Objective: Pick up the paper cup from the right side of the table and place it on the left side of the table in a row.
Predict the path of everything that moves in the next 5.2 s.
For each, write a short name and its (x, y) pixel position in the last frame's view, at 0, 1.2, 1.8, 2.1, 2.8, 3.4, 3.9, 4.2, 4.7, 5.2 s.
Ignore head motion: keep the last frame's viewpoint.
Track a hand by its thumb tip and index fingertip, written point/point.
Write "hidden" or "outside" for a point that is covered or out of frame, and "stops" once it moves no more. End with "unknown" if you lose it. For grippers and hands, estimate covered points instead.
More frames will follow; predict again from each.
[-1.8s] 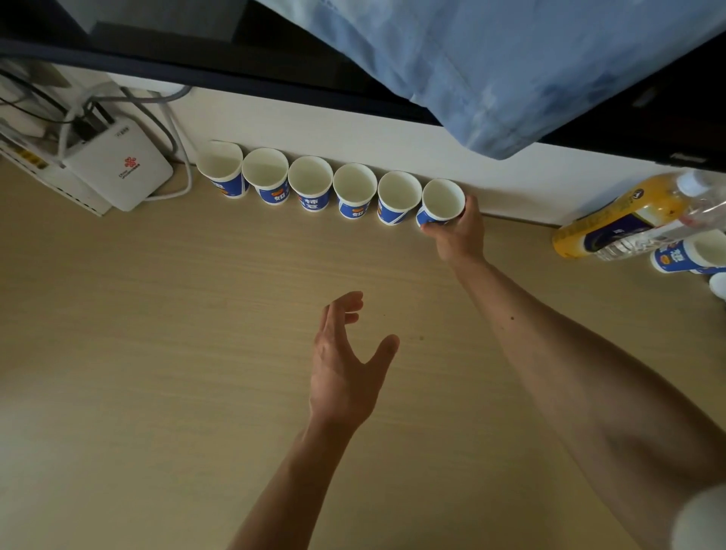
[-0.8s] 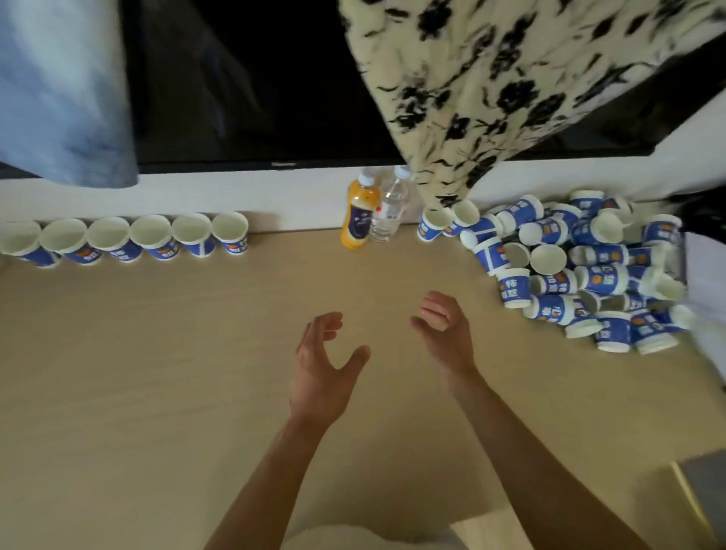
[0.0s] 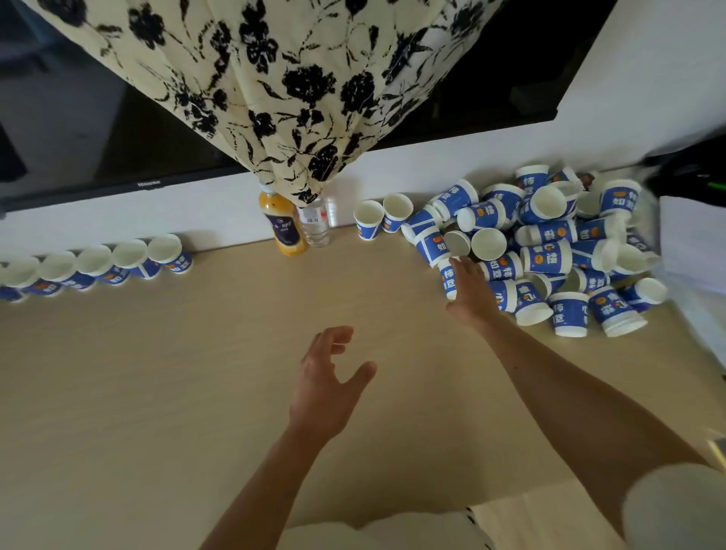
blue and white paper cup: (451, 278) (419, 314) (378, 333) (379, 339) (350, 345) (300, 339) (187, 358) (125, 364) (98, 349) (99, 341)
blue and white paper cup: (504, 295) (504, 295) (504, 295) (487, 295) (469, 296) (356, 305) (252, 331) (214, 307) (207, 260) (208, 249)
left hand: (372, 363)/(354, 332) (395, 368)/(376, 336) (398, 355)/(371, 320) (400, 361)/(372, 326) (372, 365)/(342, 331) (326, 353)/(298, 332) (221, 367)/(196, 346) (168, 371)/(128, 354) (141, 357)/(108, 344) (143, 349)/(112, 337)
right hand: (449, 307)/(453, 263) (442, 307)/(439, 307) (436, 313)/(434, 286) (495, 321)/(483, 288) (470, 313)/(461, 273) (368, 322)/(371, 305) (250, 364)/(248, 321) (210, 339)/(217, 299) (198, 285)/(217, 255) (203, 271)/(220, 244)

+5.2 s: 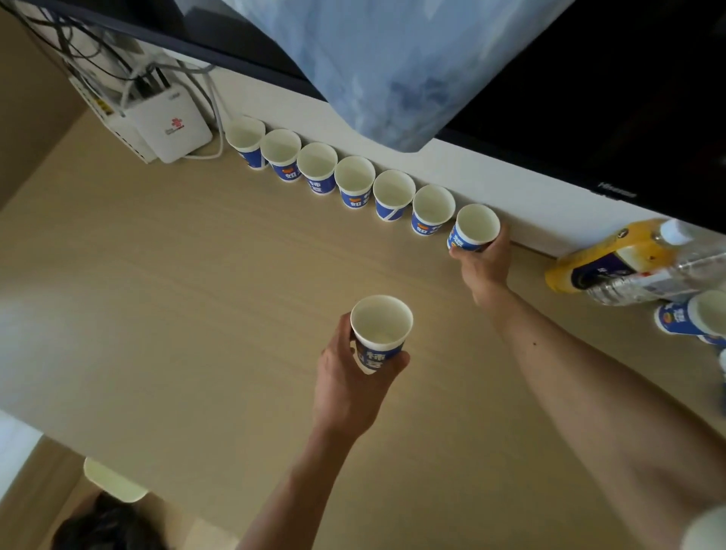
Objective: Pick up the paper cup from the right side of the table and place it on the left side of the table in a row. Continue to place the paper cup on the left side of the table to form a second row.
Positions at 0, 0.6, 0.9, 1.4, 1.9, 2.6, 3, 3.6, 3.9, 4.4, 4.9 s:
blue and white paper cup: (380, 332) (368, 338) (302, 338) (225, 238) (240, 198) (242, 177) (244, 176) (235, 171) stops
left hand: (405, 357)/(375, 316) (394, 364)/(363, 323) (329, 360)/(291, 327) (239, 257)/(203, 230) (248, 211)/(218, 190) (251, 193)/(223, 172) (251, 202)/(222, 173) (380, 396)/(364, 345) (501, 486)/(486, 428) outside outside
right hand: (448, 250)/(482, 226) (454, 261)/(489, 245) (413, 318)/(446, 298) (314, 296)/(339, 271) (322, 308)/(344, 282) (319, 306)/(342, 281) (336, 322)/(359, 298) (440, 406)/(479, 392) (534, 468)/(578, 453) outside outside

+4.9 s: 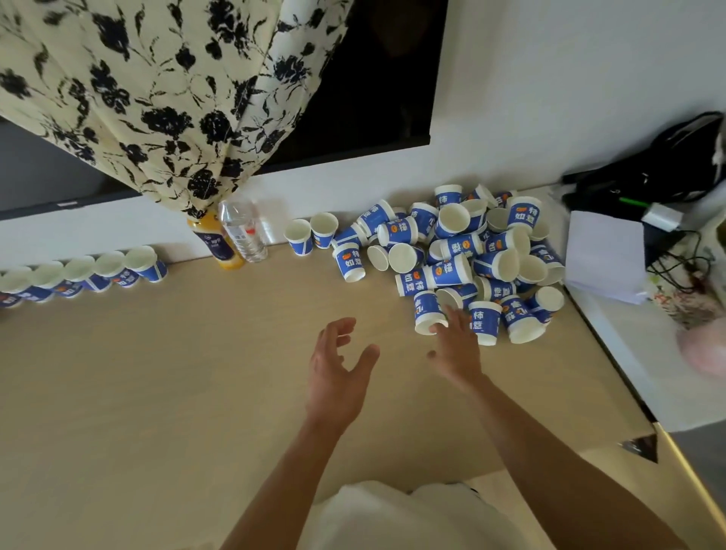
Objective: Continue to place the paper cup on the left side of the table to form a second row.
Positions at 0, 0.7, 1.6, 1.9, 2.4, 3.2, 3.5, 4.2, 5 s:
blue and white paper cup: (429, 313) (406, 348) (386, 359) (380, 360) (367, 364) (161, 424) (46, 486) outside outside
blue and white paper cup: (484, 323) (484, 323) (481, 317) (470, 337) (462, 349) (263, 386) (161, 448) (51, 400) outside
left hand: (372, 346)/(355, 324) (403, 372)/(378, 330) (407, 376)/(380, 341) (401, 378)/(373, 343) (387, 377)/(364, 352) (190, 435)/(137, 419) (78, 496)/(9, 483) outside outside
right hand: (430, 353)/(433, 330) (416, 334)/(415, 330) (461, 334)/(479, 301) (464, 352)/(474, 320) (453, 361)/(477, 330) (243, 419)/(267, 371) (125, 489)/(177, 423) (12, 439)/(71, 380) outside

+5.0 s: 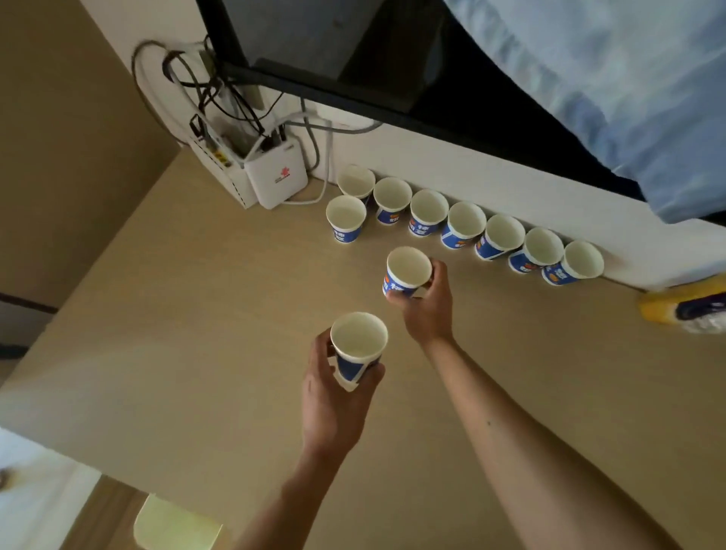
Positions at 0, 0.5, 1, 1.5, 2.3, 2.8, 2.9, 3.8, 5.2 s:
blue and white paper cup: (357, 348) (334, 321) (340, 318) (366, 288) (423, 250) stops
blue and white paper cup: (406, 273) (388, 236) stops
left hand: (380, 368)/(349, 333) (356, 342)/(326, 310) (361, 342)/(334, 309) (383, 311)/(355, 280) (397, 319)/(382, 286) (391, 317)/(378, 288) (391, 319)/(376, 289) outside outside
right hand: (390, 291)/(415, 266) (372, 250)/(402, 228) (372, 247)/(402, 228) (395, 294)/(397, 271) (407, 263)/(440, 244) (404, 265)/(436, 246) (407, 273)/(440, 256) outside outside

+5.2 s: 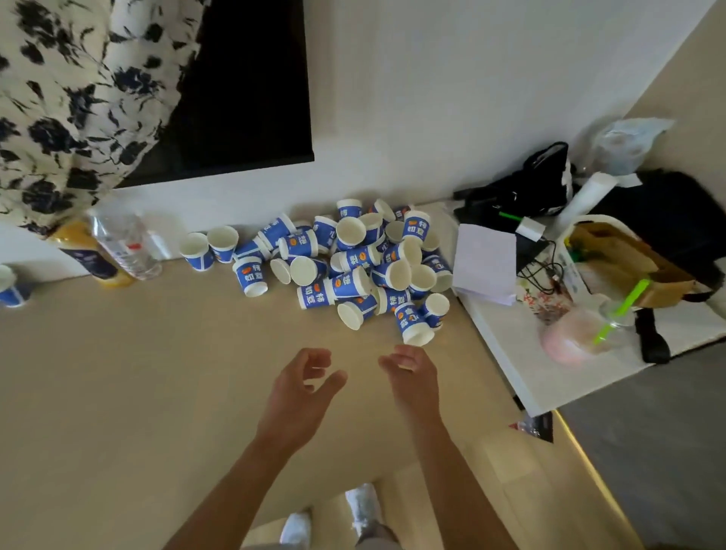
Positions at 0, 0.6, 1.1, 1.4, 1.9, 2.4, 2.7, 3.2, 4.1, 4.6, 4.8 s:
blue and white paper cup: (412, 323) (411, 321) (403, 335) (396, 329) (331, 359) (20, 539) outside outside outside outside outside
blue and white paper cup: (419, 336) (420, 337) (421, 341) (412, 319) (347, 327) (138, 412) outside outside outside outside outside
left hand: (343, 373)/(333, 359) (359, 363)/(352, 352) (398, 357)/(381, 334) (416, 364)/(392, 310) (360, 371)/(326, 333) (66, 529)/(14, 513) outside outside outside outside outside
right hand: (379, 359)/(393, 351) (396, 331)/(427, 335) (402, 347)/(423, 332) (404, 334)/(407, 307) (345, 336)/(336, 315) (112, 446)/(152, 378) outside outside outside outside outside

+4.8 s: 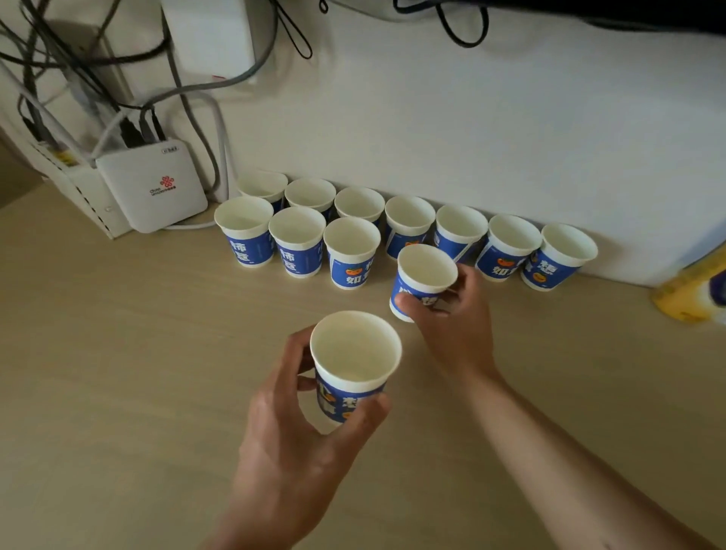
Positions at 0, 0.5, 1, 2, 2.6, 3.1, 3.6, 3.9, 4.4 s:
blue and white paper cup: (353, 365) (347, 370) (359, 354) (476, 291) (461, 273) stops
blue and white paper cup: (422, 282) (405, 264) stops
left hand: (389, 412)/(356, 340) (384, 415)/(350, 341) (394, 402)/(353, 327) (461, 408)/(408, 321) (415, 409)/(380, 337) (439, 460)/(388, 366) unknown
right hand: (397, 298)/(435, 266) (389, 287)/(424, 255) (428, 320)/(451, 287) (446, 313)/(478, 279) (435, 296)/(471, 267) (490, 365)/(532, 327) unknown

